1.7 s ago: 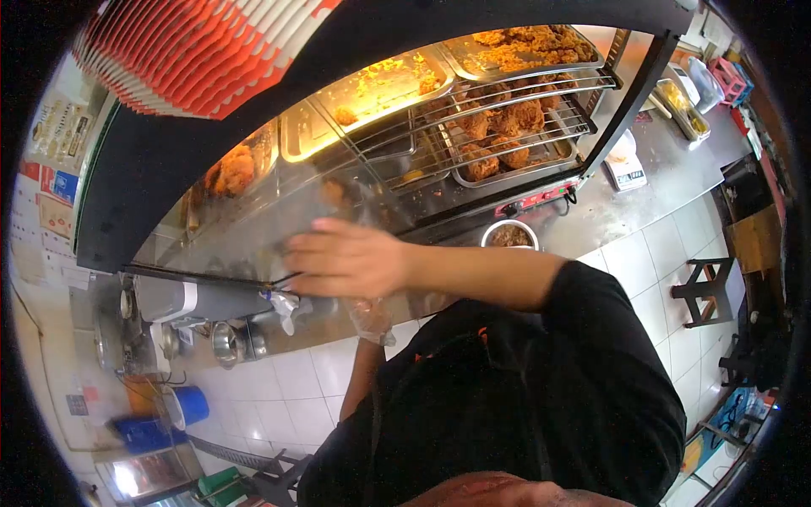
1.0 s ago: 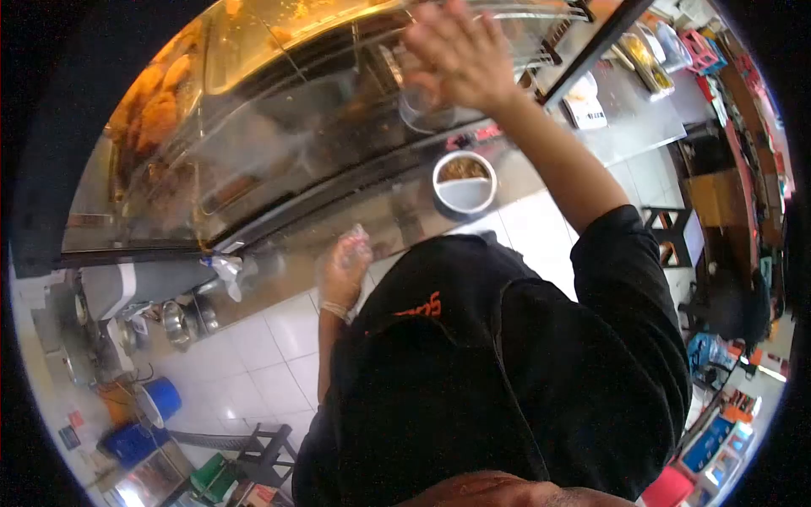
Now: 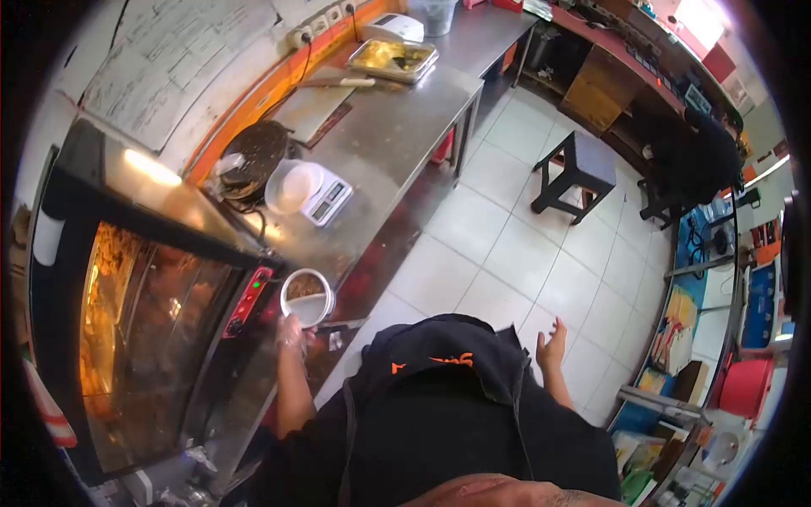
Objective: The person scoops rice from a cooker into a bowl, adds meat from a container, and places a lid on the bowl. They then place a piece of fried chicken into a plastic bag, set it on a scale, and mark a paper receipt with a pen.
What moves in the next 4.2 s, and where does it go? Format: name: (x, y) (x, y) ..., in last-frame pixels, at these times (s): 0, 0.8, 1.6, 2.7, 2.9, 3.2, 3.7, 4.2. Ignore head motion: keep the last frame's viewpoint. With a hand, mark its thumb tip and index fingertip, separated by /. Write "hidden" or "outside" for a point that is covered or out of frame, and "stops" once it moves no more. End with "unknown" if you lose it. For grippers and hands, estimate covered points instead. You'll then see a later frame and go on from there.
white divided bowl with meat: (307, 298) (473, 77) (483, 15) stops
clear plastic glove: (291, 340) (467, 65) (519, 26) (512, 0) hidden hidden hidden hidden
left hand: (296, 315)/(308, 315) (474, 57)/(478, 63) (527, 21)/(528, 24) (502, 28)/(497, 28) (498, 2)/(495, 0) outside outside outside
right hand: (541, 333)/(558, 316) (582, 254)/(588, 257) (577, 55)/(578, 52) outside/(516, 2) (511, 17)/(509, 24) (518, 7)/(516, 14) outside outside

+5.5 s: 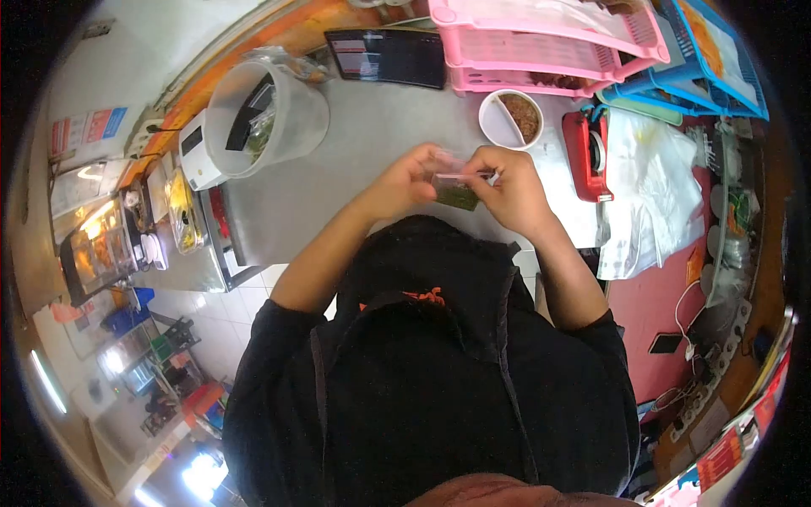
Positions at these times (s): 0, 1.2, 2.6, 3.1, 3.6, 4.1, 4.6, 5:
small clear packet of green seasoning: (456, 189) (510, 127) hidden hidden hidden hidden hidden (494, 128)
paper receipt: hidden hidden hidden hidden (79, 319) (107, 286) (195, 326) (320, 250)
left hand: (441, 177)/(448, 172) (444, 162)/(441, 151) (180, 465)/(180, 471) (139, 412)/(140, 418) (81, 322)/(79, 323) (105, 292)/(101, 288) (193, 328)/(193, 320) (315, 262)/(322, 238)
right hand: (467, 178)/(471, 171) (510, 143)/(520, 140) (259, 344)/(269, 341) (191, 319)/(196, 316) (204, 303)/(216, 301) (283, 343)/(290, 347) (310, 378)/(314, 372) (410, 356)/(411, 360)

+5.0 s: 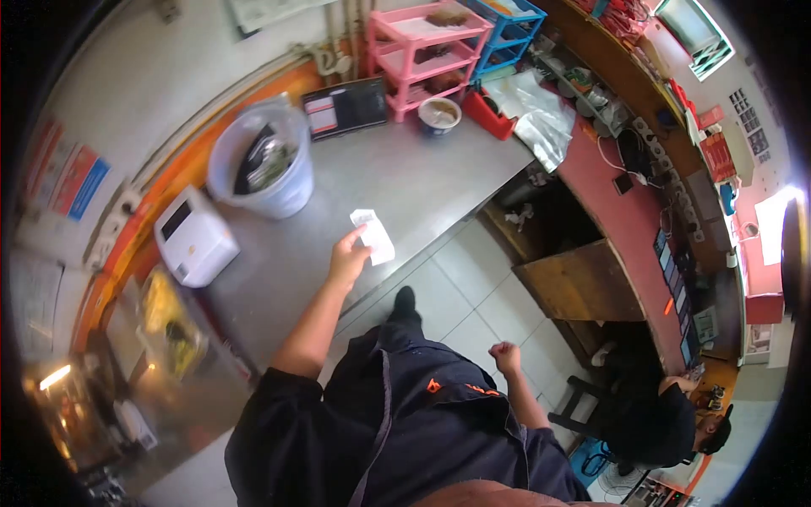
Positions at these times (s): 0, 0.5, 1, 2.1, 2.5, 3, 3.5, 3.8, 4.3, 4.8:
paper receipt: (373, 236) (428, 182) hidden hidden hidden hidden hidden hidden hidden hidden
black pen: hidden (500, 107) hidden (434, 188) (458, 160) (469, 150) (455, 165) (449, 175) stops
left hand: (373, 249)/(369, 227) (430, 198)/(421, 173) unknown
right hand: (489, 351)/(493, 355) (498, 107)/(499, 104) (490, 101)/(489, 101) (429, 193)/(434, 185) (452, 165)/(457, 159) (466, 152)/(472, 146) (452, 171)/(457, 164) (448, 180)/(452, 173) stops

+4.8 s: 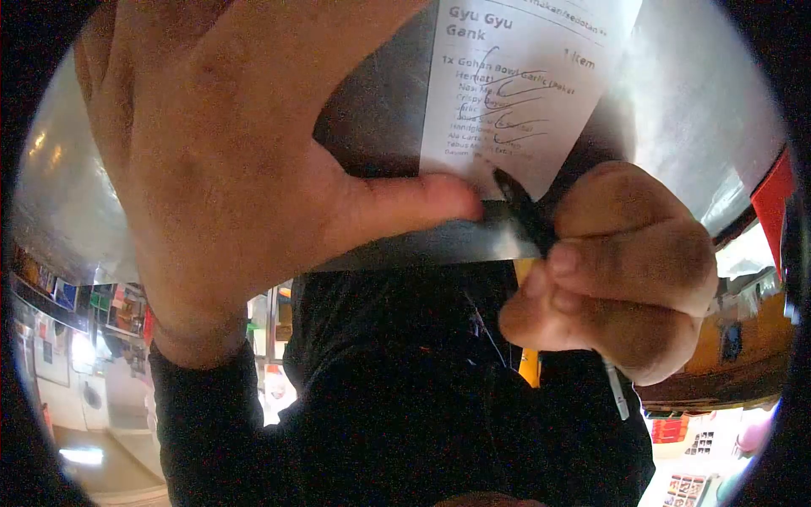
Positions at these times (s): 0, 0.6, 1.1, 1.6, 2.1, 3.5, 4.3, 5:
paper receipt: hidden hidden (445, 51) (453, 126) (778, 199) hidden hidden hidden
black pen: (570, 279) (604, 290) (749, 343) hidden hidden hidden hidden hidden
clear plastic glove: hidden hidden hidden hidden hidden hidden (93, 346) (66, 335)
right hand: (524, 252)/(574, 308) (527, 257)/(575, 299) (767, 312)/(771, 319) unknown

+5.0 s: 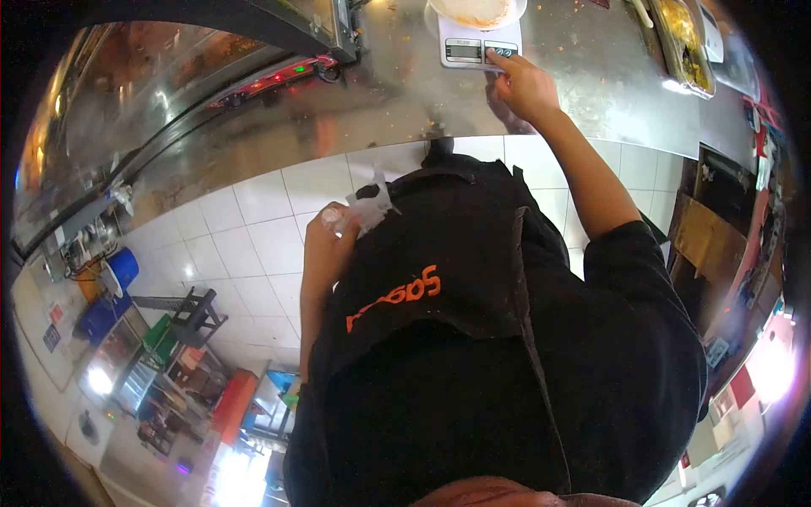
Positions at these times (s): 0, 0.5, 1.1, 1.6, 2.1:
sliding glass warmer door: (209, 61) (110, 166) (55, 264) (44, 283) (44, 283)
clear plastic glove: (359, 210) (185, 198) (143, 285) (173, 245) (139, 243)
clear plastic glove: hidden (238, 174) (102, 236) (140, 194) (269, 202)
left hand: (358, 222)/(352, 214) (195, 209)/(198, 195) (137, 275)/(130, 262) (156, 249)/(163, 233) (140, 259)/(148, 250)
right hand: (502, 79)/(491, 56) (163, 113)/(107, 129) (70, 211)/(59, 199) (124, 152)/(123, 150) (283, 211)/(287, 207)

